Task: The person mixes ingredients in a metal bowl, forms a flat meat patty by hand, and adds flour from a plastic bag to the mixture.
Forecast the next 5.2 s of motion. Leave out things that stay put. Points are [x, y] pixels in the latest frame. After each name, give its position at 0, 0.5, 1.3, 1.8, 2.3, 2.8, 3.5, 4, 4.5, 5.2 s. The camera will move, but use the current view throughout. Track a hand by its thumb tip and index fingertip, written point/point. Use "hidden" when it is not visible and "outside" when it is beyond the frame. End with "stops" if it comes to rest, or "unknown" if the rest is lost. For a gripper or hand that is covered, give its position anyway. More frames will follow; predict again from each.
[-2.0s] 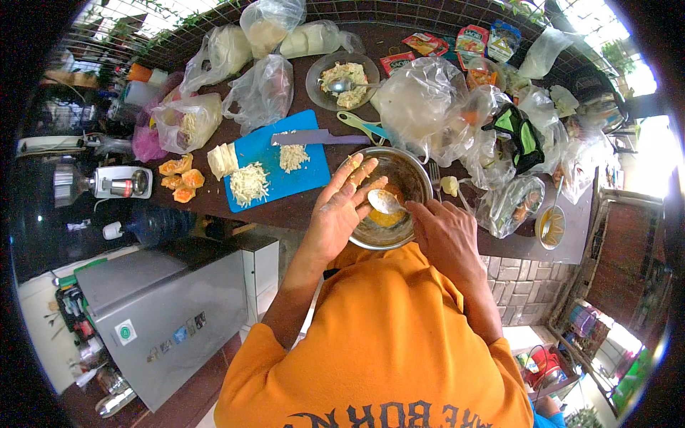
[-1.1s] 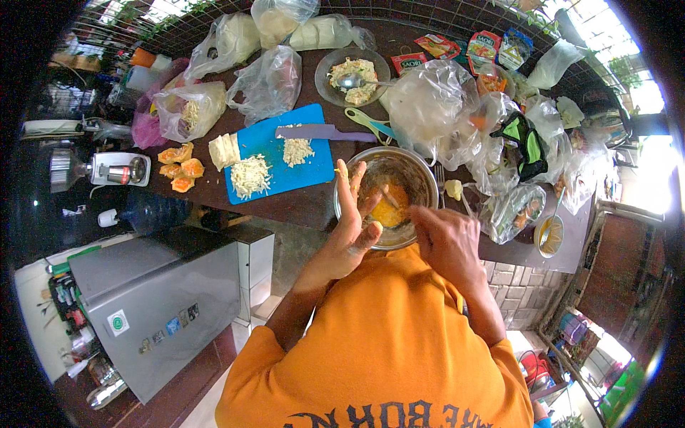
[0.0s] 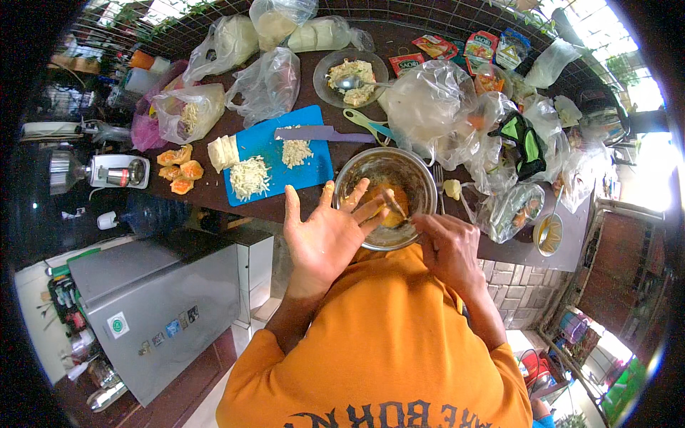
metal spoon: [400, 211] [393, 209] [407, 192] [392, 208] [412, 185] [398, 208] [404, 204] [409, 202] [401, 196] [400, 203]
left hand: [285, 184]/[345, 172] [308, 191]/[348, 163] [308, 189]/[353, 167] [298, 188]/[361, 170] [318, 203]/[371, 173] [315, 193]/[380, 185] [404, 262]/[392, 193] [409, 269]/[407, 215] [331, 217]/[364, 238] [347, 210]/[367, 154]
right hand: [424, 228]/[419, 220] [420, 223]/[415, 217] [426, 212]/[422, 206] [418, 227]/[413, 217] [425, 215]/[426, 202] [419, 225]/[415, 216] [424, 228]/[422, 219] [428, 226]/[429, 216] [419, 216]/[419, 212] [411, 227]/[412, 224]

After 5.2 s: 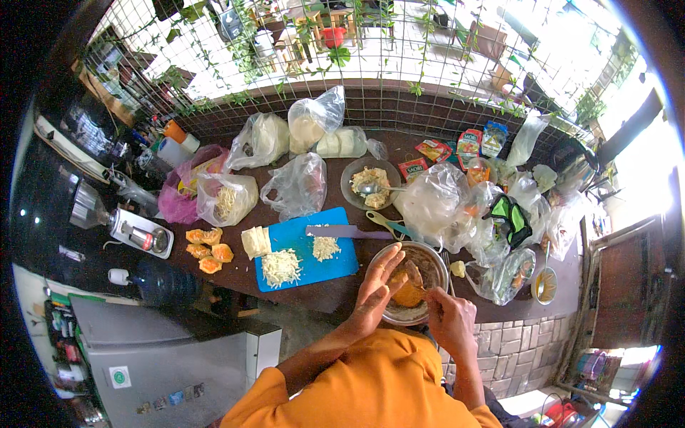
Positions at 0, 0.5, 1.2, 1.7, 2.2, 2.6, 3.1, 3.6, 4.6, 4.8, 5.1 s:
metal spoon: [418, 284] [411, 292] [417, 285] [431, 272] [424, 272] [425, 269] [432, 265] [422, 276] [428, 279] [433, 279] [426, 289]
left hand: [384, 288]/[393, 245] [367, 276]/[381, 226] [392, 315]/[368, 232] [375, 308]/[356, 231] [389, 313]/[355, 235] [415, 289]/[402, 251] [404, 275]/[409, 260] [400, 282]/[394, 256] [428, 298]/[426, 260] [424, 296]/[426, 262] [412, 288]/[419, 289]
right hand: [429, 302]/[430, 300] [427, 309]/[428, 308] [441, 296]/[439, 294] [445, 285]/[446, 284] [440, 288]/[439, 284] [440, 282]/[438, 280] [445, 280]/[442, 278] [437, 292]/[437, 289] [441, 288]/[438, 302] [447, 289]/[444, 302] [444, 300]/[438, 300]

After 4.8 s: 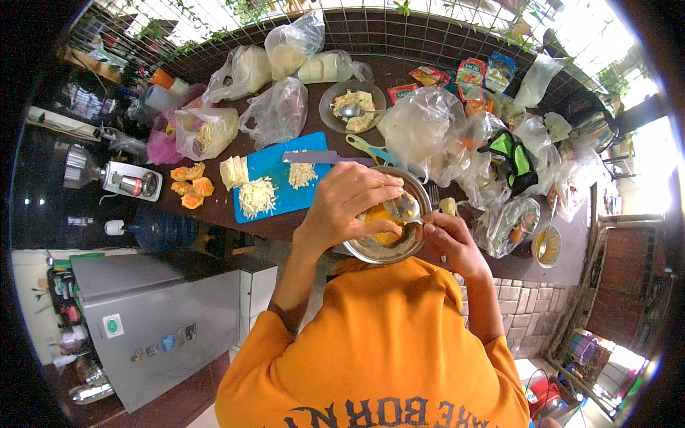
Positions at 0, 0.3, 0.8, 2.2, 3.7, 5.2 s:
metal spoon: [411, 213] [403, 224] [406, 223] [379, 230] [399, 227] [400, 210]
left hand: [397, 231]/[397, 190] [381, 219]/[382, 220] [378, 229]/[373, 241] [369, 236]/[352, 264] [377, 217]/[322, 172] [390, 201]/[384, 191]
right hand: [426, 226]/[423, 242] [422, 240]/[417, 240] [423, 240]/[421, 239] [405, 244]/[405, 241] [421, 244]/[423, 244] [413, 227]/[408, 214]

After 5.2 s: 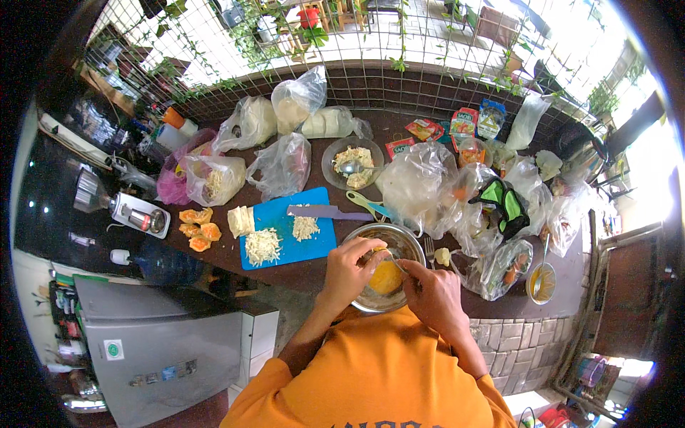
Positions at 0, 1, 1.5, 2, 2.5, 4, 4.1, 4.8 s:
metal spoon: [396, 262] [399, 259] [407, 257] [405, 256] [413, 255] [438, 241] [440, 241] [438, 251]
left hand: [387, 254]/[382, 245] [382, 255]/[387, 239] [368, 255]/[378, 240] [384, 257]/[380, 240] [368, 251]/[376, 241] [368, 257]/[370, 253] [369, 257]/[371, 252] [375, 249]/[371, 256]
right hand: [408, 278]/[404, 266] [413, 276]/[408, 263] [422, 272]/[418, 262] [419, 274]/[416, 261] [430, 271]/[427, 260] [450, 257]/[447, 247] [454, 259]/[452, 249] [455, 256]/[455, 246]

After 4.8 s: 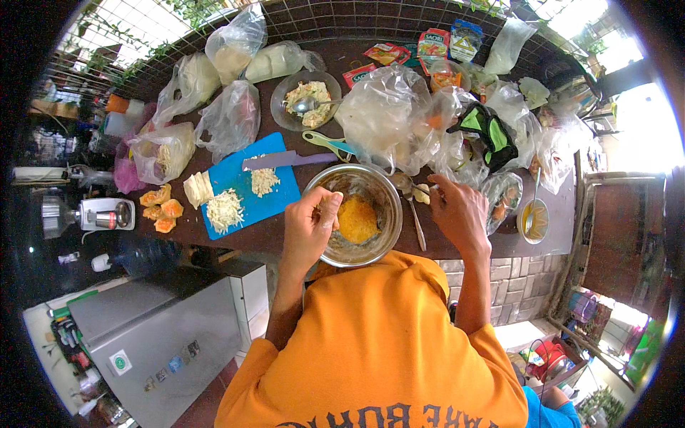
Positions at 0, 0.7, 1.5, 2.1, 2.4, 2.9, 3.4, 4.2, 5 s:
left hand: [340, 197]/[338, 204] [377, 204]/[353, 154] [367, 194]/[351, 157] [348, 236]/[345, 179] [334, 263]/[292, 164] [358, 257]/[347, 191] [358, 218]/[356, 197] [356, 218]/[344, 193] [350, 204]/[352, 188]
right hand: [435, 193]/[435, 181] [459, 177]/[392, 141] [466, 182]/[391, 139] [367, 267]/[339, 168] [354, 280]/[312, 179] [391, 220]/[343, 178] [381, 210]/[359, 198] [370, 200]/[346, 199] [370, 208]/[347, 201]

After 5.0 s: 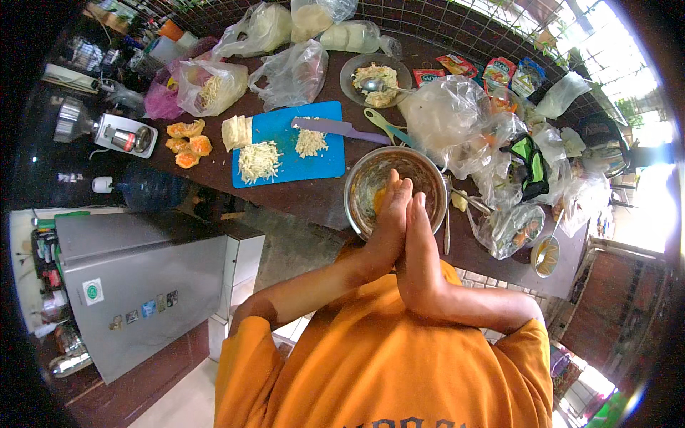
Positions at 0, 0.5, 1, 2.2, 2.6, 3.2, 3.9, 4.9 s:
left hand: [402, 186]/[400, 174] [397, 186]/[389, 169] [406, 191]/[405, 169] [470, 218]/[460, 138] [446, 202]/[445, 129] [365, 166]/[382, 150] [362, 169]/[376, 161] [381, 167]/[382, 148]
right hand: [425, 194]/[396, 183] [423, 202]/[393, 192] [438, 206]/[396, 185] [502, 198]/[466, 134] [502, 230]/[481, 142] [404, 200]/[407, 171] [403, 220]/[396, 192] [399, 227]/[391, 218]

